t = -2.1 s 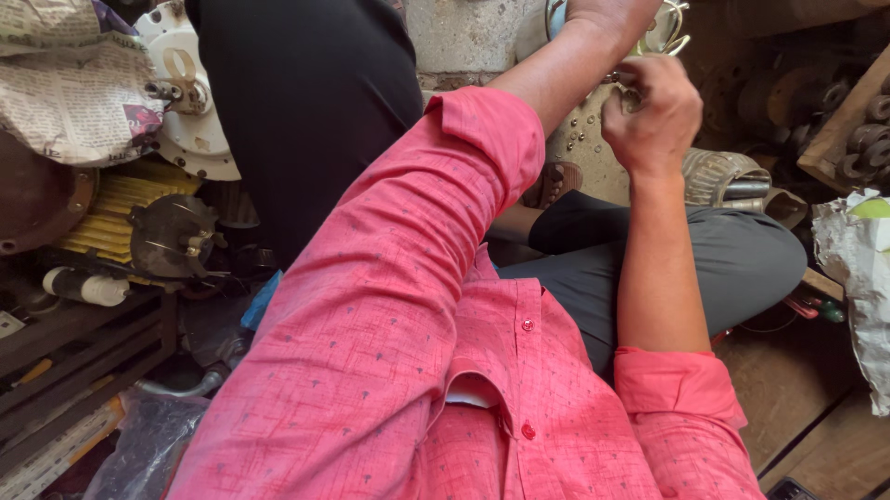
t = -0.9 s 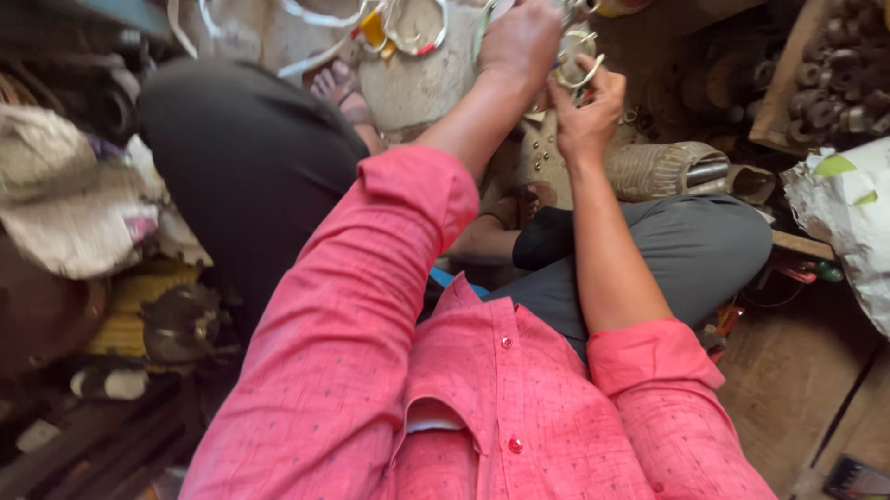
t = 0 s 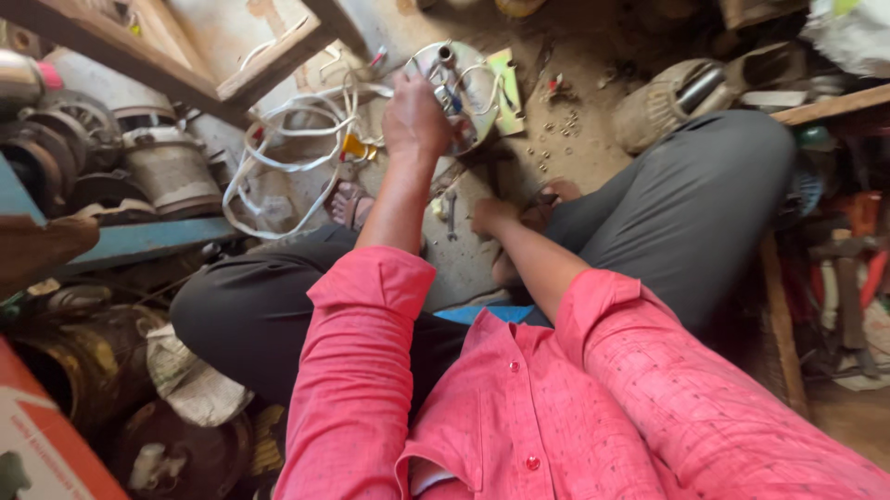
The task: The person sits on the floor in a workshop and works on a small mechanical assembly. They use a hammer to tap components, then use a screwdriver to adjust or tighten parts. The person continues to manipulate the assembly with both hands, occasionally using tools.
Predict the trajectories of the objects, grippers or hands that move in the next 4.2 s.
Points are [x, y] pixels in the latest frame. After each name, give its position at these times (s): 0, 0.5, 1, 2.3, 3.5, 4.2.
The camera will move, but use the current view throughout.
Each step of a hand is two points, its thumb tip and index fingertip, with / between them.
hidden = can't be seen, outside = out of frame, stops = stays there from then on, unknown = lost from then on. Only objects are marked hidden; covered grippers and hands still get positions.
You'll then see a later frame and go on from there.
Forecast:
steel cylindrical tank assembly with flange and wires: [452, 97] [451, 97] [451, 107] [439, 99] [425, 107] [424, 105]
small greenish metal plate: [494, 192] [484, 237] stops
left hand: [459, 121]/[419, 87] [463, 124]/[419, 89] [456, 120]/[421, 105] [407, 70]/[381, 79] [358, 61]/[347, 79] [355, 65]/[333, 68]
right hand: [475, 222]/[479, 214] [478, 218]/[473, 211] [492, 200]/[484, 183] [487, 58]/[494, 62] [490, 153]/[465, 125] [488, 162]/[440, 121]

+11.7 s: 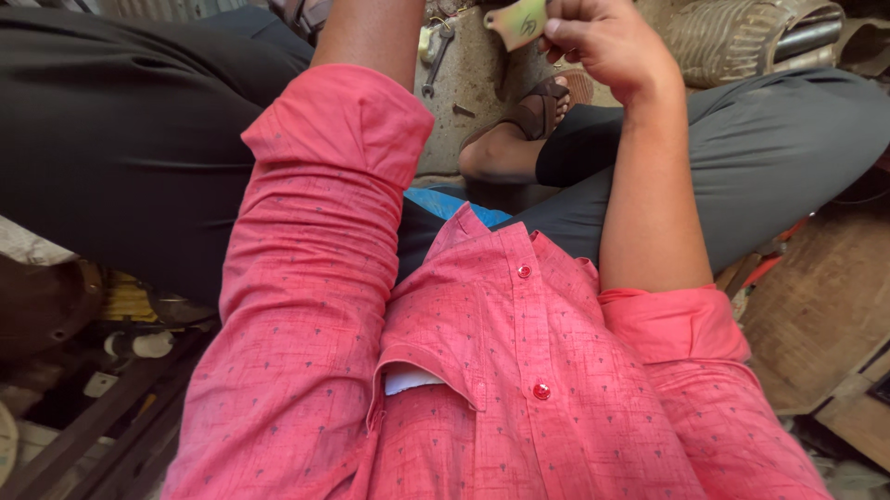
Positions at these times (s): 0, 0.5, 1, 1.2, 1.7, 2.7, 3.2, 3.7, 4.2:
small greenish metal plate: [519, 22] [466, 85] [468, 70] stops
right hand: [547, 27]/[538, 35] [470, 81]/[469, 78] [465, 77]/[460, 66] [497, 47]/[494, 31] outside outside unknown

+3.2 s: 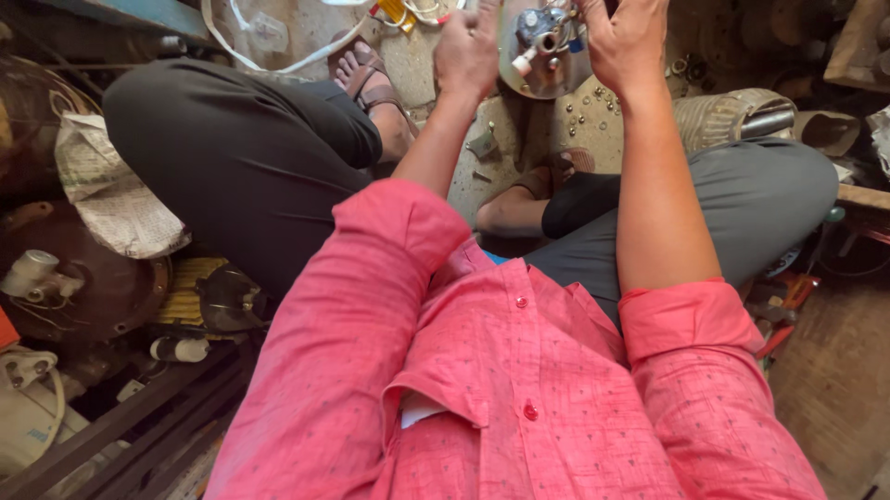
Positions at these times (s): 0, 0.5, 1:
steel cylindrical tank assembly with flange and wires: [542, 42] [501, 40] [506, 23]
left hand: outside/[485, 16] outside outside

